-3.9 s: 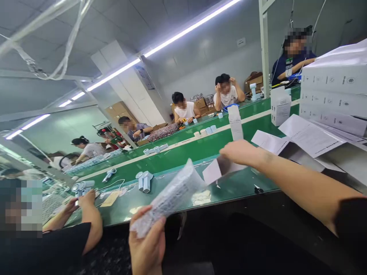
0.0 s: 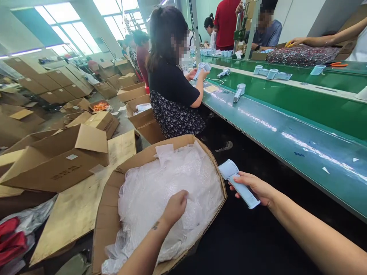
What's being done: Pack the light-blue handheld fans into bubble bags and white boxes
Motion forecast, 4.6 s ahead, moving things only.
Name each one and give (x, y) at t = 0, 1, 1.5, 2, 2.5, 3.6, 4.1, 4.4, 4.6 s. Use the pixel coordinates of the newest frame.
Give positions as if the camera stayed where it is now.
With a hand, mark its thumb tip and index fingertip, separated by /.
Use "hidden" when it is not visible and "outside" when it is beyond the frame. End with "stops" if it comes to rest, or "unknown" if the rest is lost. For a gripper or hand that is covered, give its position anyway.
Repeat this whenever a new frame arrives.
light-blue handheld fan: (239, 184) (235, 181) (229, 184) (223, 189) (230, 188) (315, 177) hidden hidden hidden
clear bubble bag: hidden hidden (194, 174) (196, 168) (208, 163) (333, 181) hidden hidden hidden
left hand: (184, 200)/(188, 198) (189, 169)/(187, 168) (195, 186)/(197, 186) (205, 182)/(204, 184) (205, 181)/(206, 185) unknown
right hand: (231, 179)/(231, 178) (233, 173)/(230, 173) (228, 175)/(224, 177) (222, 184)/(214, 182) (228, 181)/(226, 178) (333, 178)/(337, 187) outside outside outside

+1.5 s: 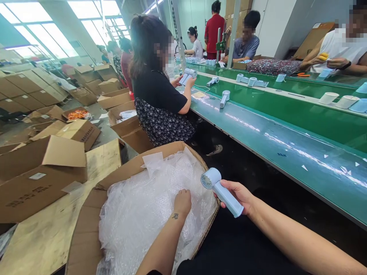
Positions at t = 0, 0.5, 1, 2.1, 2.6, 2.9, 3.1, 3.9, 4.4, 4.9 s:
light-blue handheld fan: (222, 192) (216, 198) (224, 196) (310, 180) hidden hidden hidden outside outside outside
clear bubble bag: (186, 183) (187, 178) (199, 172) (313, 182) hidden hidden hidden outside outside outside
left hand: (188, 196)/(190, 196) (198, 192)/(197, 195) (198, 192)/(199, 195) unknown
right hand: (221, 182)/(217, 185) (215, 193)/(207, 191) (220, 190)/(219, 185) (313, 179)/(318, 187) outside outside outside (358, 143)/outside outside outside

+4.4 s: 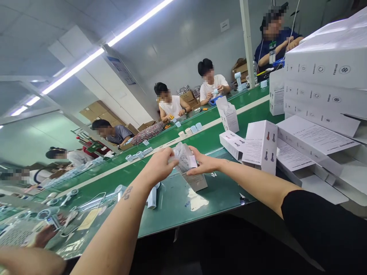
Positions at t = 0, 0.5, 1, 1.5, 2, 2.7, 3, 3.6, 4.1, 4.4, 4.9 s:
light-blue handheld fan: (153, 197) (153, 197) (153, 197) (153, 197) (151, 198) outside outside outside outside outside outside
clear bubble bag: (183, 157) (180, 159) (194, 164) hidden hidden hidden hidden hidden hidden hidden hidden
white product box: (194, 173) (195, 175) (192, 171) (178, 141) hidden hidden hidden hidden (199, 131) stops
left hand: (176, 161)/(173, 160) (175, 158)/(173, 150) (194, 168)/(193, 173) (139, 213)/(141, 218) (157, 204)/(164, 206) outside outside outside outside outside outside
right hand: (190, 176)/(186, 147) (192, 178)/(187, 161) (196, 181)/(187, 152) (177, 149)/(175, 134) (161, 175)/(163, 177) outside outside outside outside outside outside

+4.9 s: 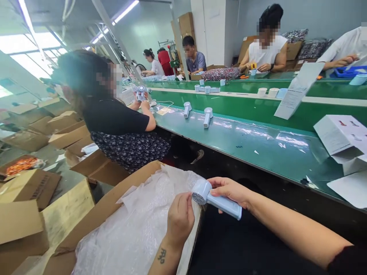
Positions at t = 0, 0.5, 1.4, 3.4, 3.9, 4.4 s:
light-blue handheld fan: (215, 199) (231, 196) (240, 197) hidden hidden (238, 91)
clear bubble bag: (183, 183) (200, 171) (216, 179) hidden hidden (239, 87)
white product box: (339, 136) (339, 136) (339, 136) (316, 103) (318, 98) (320, 89)
left hand: (191, 200)/(195, 196) (204, 193)/(206, 192) (219, 195)/(222, 185) unknown
right hand: (210, 196)/(205, 188) (224, 188)/(222, 182) (230, 185)/(231, 186) (302, 115)/(307, 102) unknown

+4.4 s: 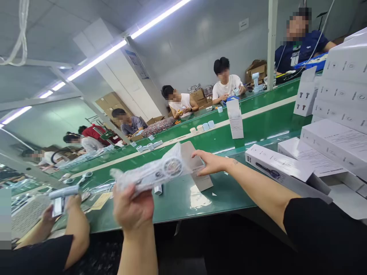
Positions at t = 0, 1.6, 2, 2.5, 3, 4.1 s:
light-blue handheld fan: (158, 189) (152, 184) (160, 238) outside outside outside
white product box: (198, 170) (174, 147) outside stops
left hand: (138, 182)/(133, 173) (155, 189)/(157, 192) (172, 268)/(177, 259) outside outside outside
right hand: (202, 177)/(193, 156) (184, 145)/(190, 137) (158, 231)/(157, 228) outside outside outside

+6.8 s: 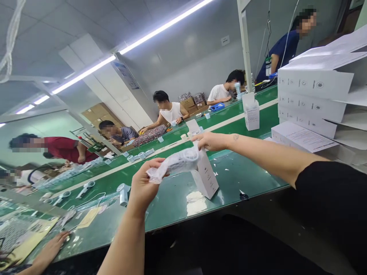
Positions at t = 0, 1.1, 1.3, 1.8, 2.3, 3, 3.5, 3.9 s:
light-blue handheld fan: (177, 163) (191, 174) (197, 180) hidden hidden hidden hidden hidden
light-blue handheld fan: hidden (146, 193) (146, 193) (139, 203) (136, 215) outside outside outside
clear bubble bag: (174, 164) (190, 174) (197, 180) hidden hidden hidden hidden hidden
white product box: (205, 175) (196, 187) (196, 188) (170, 145) (170, 156) stops
left hand: (171, 172)/(163, 169) (182, 181)/(185, 186) (207, 192)/(197, 194) (138, 215)/(132, 218) (140, 224)/(147, 230) outside outside outside
right hand: (202, 149)/(198, 151) (198, 180)/(187, 157) (203, 201)/(190, 171) (171, 154)/(173, 141) unknown

